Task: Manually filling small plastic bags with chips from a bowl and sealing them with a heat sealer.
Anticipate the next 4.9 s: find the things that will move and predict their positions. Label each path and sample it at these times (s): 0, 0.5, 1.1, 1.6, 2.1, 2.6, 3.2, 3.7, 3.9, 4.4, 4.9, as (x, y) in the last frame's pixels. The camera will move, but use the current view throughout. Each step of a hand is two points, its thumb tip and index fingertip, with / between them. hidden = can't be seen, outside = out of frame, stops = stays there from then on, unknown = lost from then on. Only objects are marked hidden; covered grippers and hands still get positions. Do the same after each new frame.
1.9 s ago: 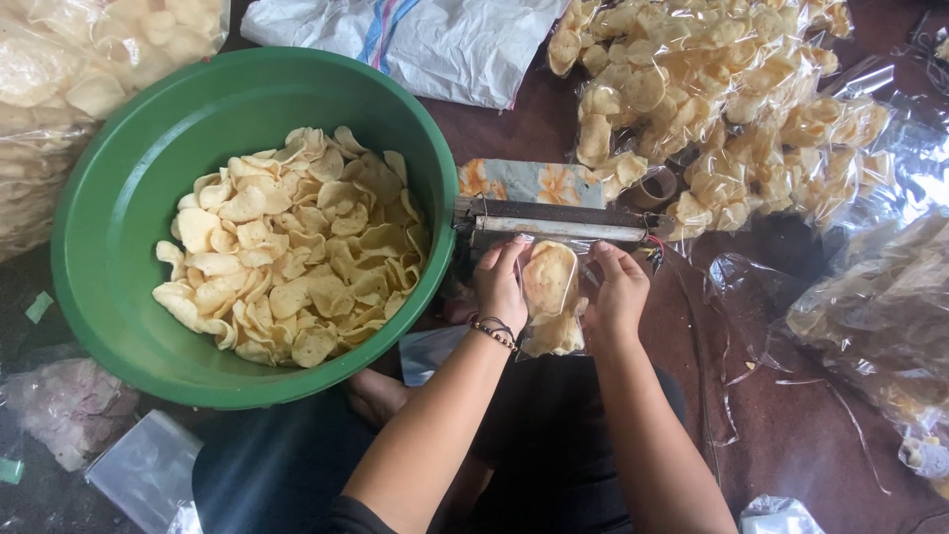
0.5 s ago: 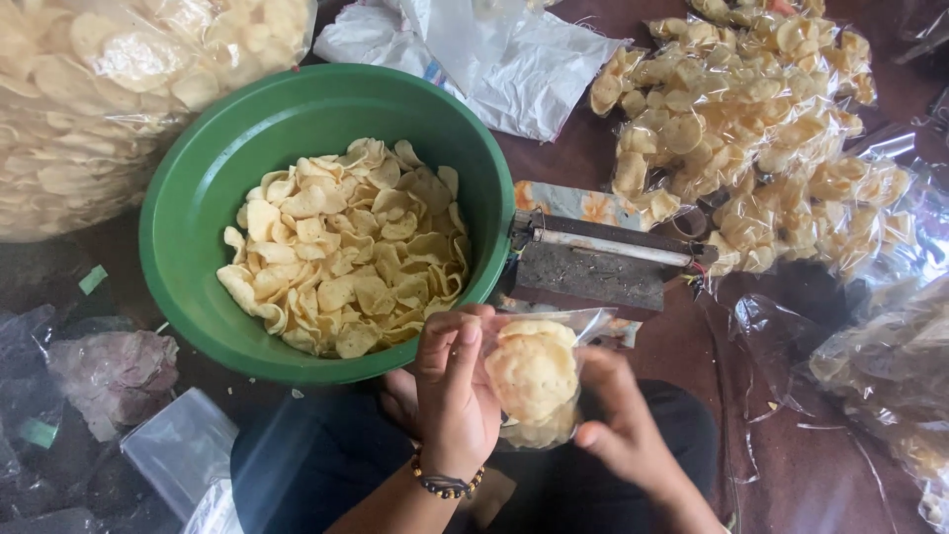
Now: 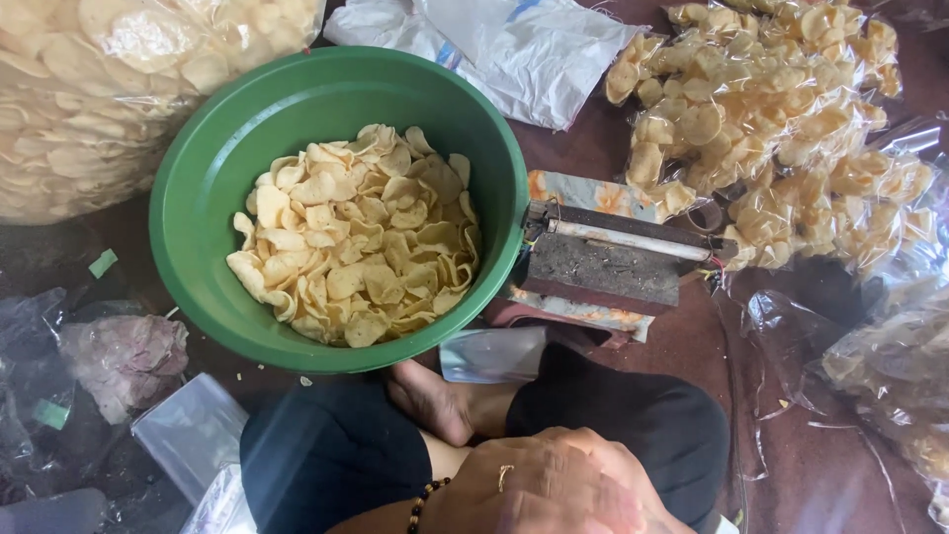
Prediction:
small clear plastic chip bag: (676, 241) (801, 119) hidden hidden hidden hidden hidden hidden hidden hidden hidden
small clear plastic chip bag: hidden hidden (498, 363) (399, 225) (338, 197) (340, 199) (326, 174) (329, 203) (335, 203) (352, 222) (354, 225)
handful of pale yellow chips: hidden hidden hidden hidden hidden hidden hidden hidden (420, 229) (405, 125) (346, 165)
left hand: (562, 525)/(583, 489) (513, 381)/(505, 358) (517, 399)/(525, 396) (336, 235)/(334, 228) (301, 206)/(294, 183) (331, 211)/(336, 203) (284, 195)/(282, 192) (279, 196)/(284, 187) (285, 204)/(285, 199) (299, 205)/(310, 195) (317, 206)/(307, 196)
right hand: (617, 511)/(617, 453) (757, 349)/(725, 289) (546, 424)/(538, 378) (496, 275)/(504, 244) (416, 227)/(400, 196) (349, 225)/(320, 162) (388, 232)/(387, 191) (401, 267)/(387, 251) (412, 251)/(424, 227) (391, 139)/(403, 101) (345, 165)/(328, 122)

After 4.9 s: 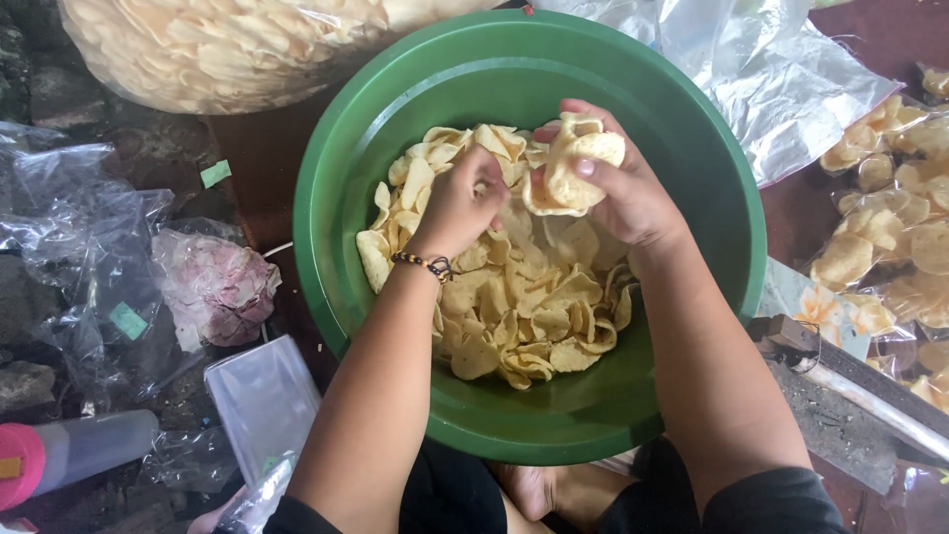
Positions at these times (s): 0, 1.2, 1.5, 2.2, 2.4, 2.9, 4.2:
small clear plastic chip bag: (537, 230) (531, 231) (530, 231) (527, 224) (529, 224) (513, 206) (507, 177)
handful of pale yellow chips: (572, 166) (552, 168) (524, 172) (534, 175) (533, 169) (508, 177) hidden
left hand: (500, 195)/(497, 182) (497, 207)/(508, 185) (505, 198)/(507, 163) (502, 212)/(514, 179) (503, 214)/(513, 183) (489, 191)/(504, 148) (479, 181)/(489, 140)
right hand: (578, 168)/(566, 105) (526, 190)/(541, 110) (526, 174)/(523, 128) (563, 168)/(544, 138) (548, 160)/(534, 142) (541, 181)/(519, 164) (521, 270)/(518, 247)

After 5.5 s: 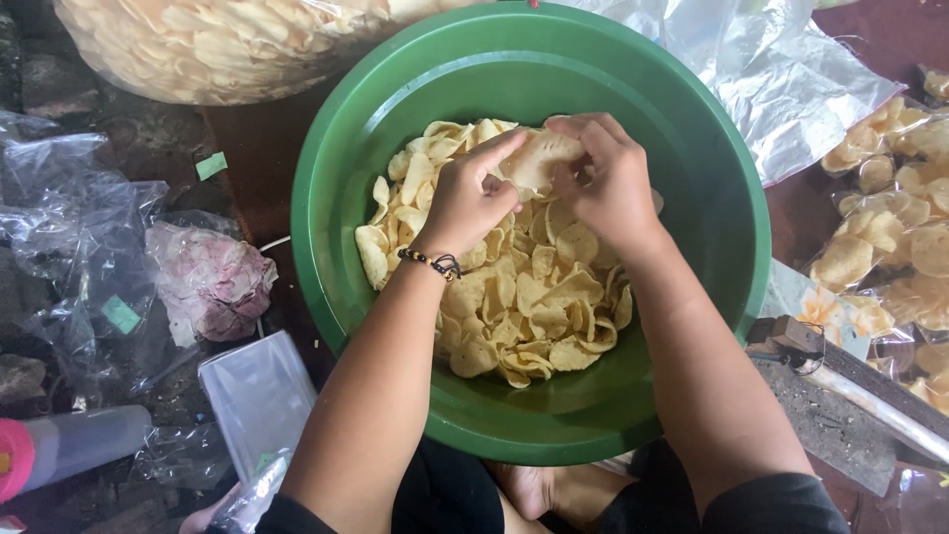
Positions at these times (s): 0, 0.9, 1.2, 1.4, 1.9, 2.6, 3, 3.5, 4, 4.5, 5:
small clear plastic chip bag: (531, 185) (506, 206) (521, 202) (526, 201) (524, 223) (520, 223) (516, 188) (522, 191) (594, 274) (813, 511) (848, 496)
left hand: (504, 191)/(522, 131) (517, 157)/(495, 96) (536, 219)/(531, 192) (539, 228)/(533, 190) (535, 238)/(530, 194) (533, 209)/(534, 178) (535, 189)/(518, 131) (525, 159)/(531, 138) (598, 223)/(609, 214) (782, 481)/(841, 475) (822, 447)/(825, 448)
right hand: (565, 168)/(551, 125) (522, 185)/(535, 193) (573, 144)/(567, 167) (602, 122)/(593, 140) (569, 169)/(565, 191) (538, 174)/(529, 172) (570, 140)/(565, 133) (586, 134)/(577, 136) (648, 259)/(645, 261) (871, 527)/(888, 522) (910, 496)/(892, 494)

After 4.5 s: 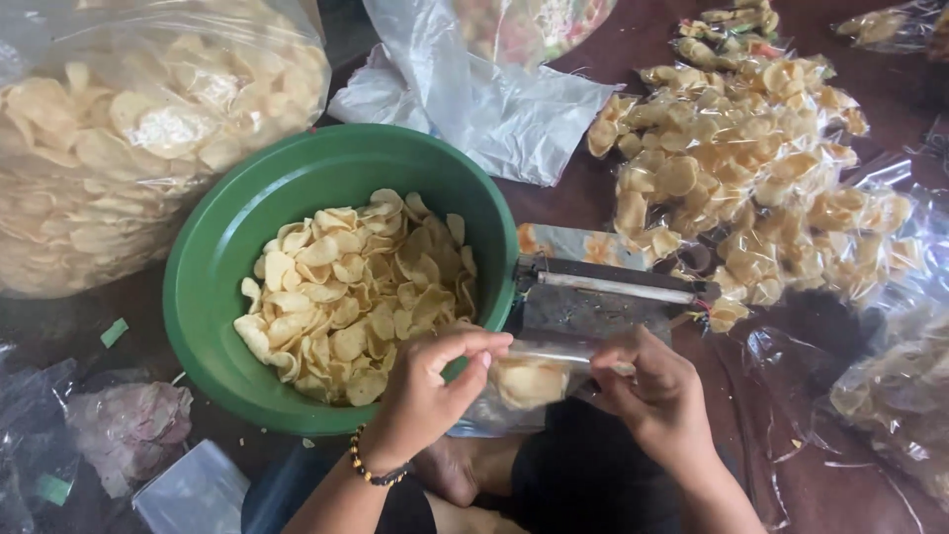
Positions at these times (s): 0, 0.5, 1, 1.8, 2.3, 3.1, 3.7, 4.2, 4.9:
small clear plastic chip bag: (534, 378) (618, 374) (592, 345) (594, 388) (553, 395) (537, 425) hidden hidden hidden
small clear plastic chip bag: hidden hidden hidden hidden hidden hidden (502, 398) (508, 398) (539, 448)
left hand: (487, 361)/(507, 340) (583, 346)/(587, 346) (567, 287)/(572, 295) (596, 351)/(599, 352) (507, 353)/(514, 349) (533, 399)/(529, 381) (512, 431)/(515, 424) (495, 417)/(497, 420) (511, 430)/(517, 394)
right hand: (603, 380)/(594, 369) (656, 356)/(649, 361) (632, 296)/(628, 298) (603, 348)/(596, 342) (645, 377)/(635, 388) (547, 477)/(541, 432) (659, 375)/(637, 348) (603, 395)/(589, 373) (558, 454)/(545, 431)

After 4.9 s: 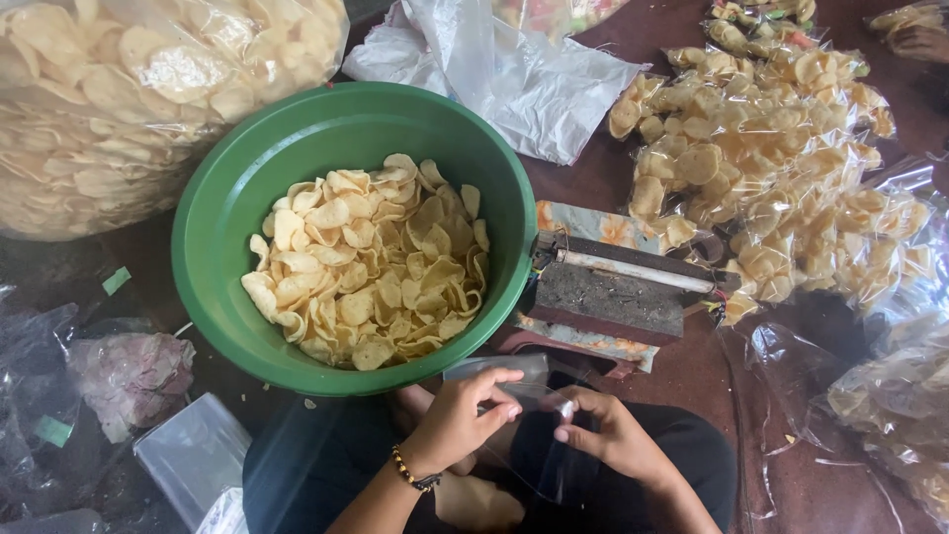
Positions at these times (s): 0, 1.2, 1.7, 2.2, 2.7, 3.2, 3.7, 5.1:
small clear plastic chip bag: (537, 430) (337, 172) (351, 214) (359, 220) (357, 218) (367, 227) (384, 258) (385, 251)
handful of pale yellow chips: hidden hidden hidden hidden hidden (407, 230) (379, 223) (386, 218)
left hand: (510, 411)/(519, 374) (245, 167)/(245, 155) (308, 210)/(304, 187) (316, 208)/(312, 197) (307, 206)/(327, 204) (325, 213)/(333, 206) (353, 238)/(361, 228) (364, 231)/(366, 204)
right hand: (556, 437)/(543, 413) (398, 252)/(401, 240) (414, 350)/(401, 326) (434, 330)/(418, 315) (420, 296)/(422, 279) (395, 252)/(418, 233) (381, 231)/(385, 220) (374, 218)/(379, 210)

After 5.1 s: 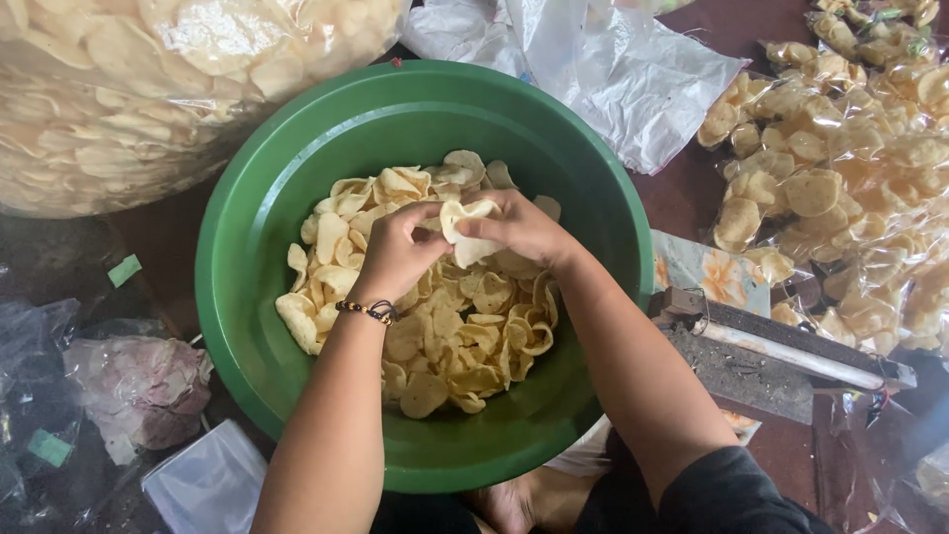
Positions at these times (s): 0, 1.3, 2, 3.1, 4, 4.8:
small clear plastic chip bag: (463, 267) (454, 223) (418, 208) (425, 207) (421, 214) (450, 224)
handful of pale yellow chips: (470, 230) (454, 208) (405, 192) (411, 194) (407, 198) (449, 206)
left hand: (444, 245)/(447, 212) (424, 222)/(434, 189) (391, 206)/(396, 164) (390, 209)/(407, 173) (388, 212)/(404, 176) (431, 228)/(447, 191)
right hand: (458, 231)/(460, 219) (475, 193)/(470, 191) (481, 297)/(480, 281) (530, 343)/(525, 325) (525, 324)/(521, 310) (488, 216)/(492, 179)

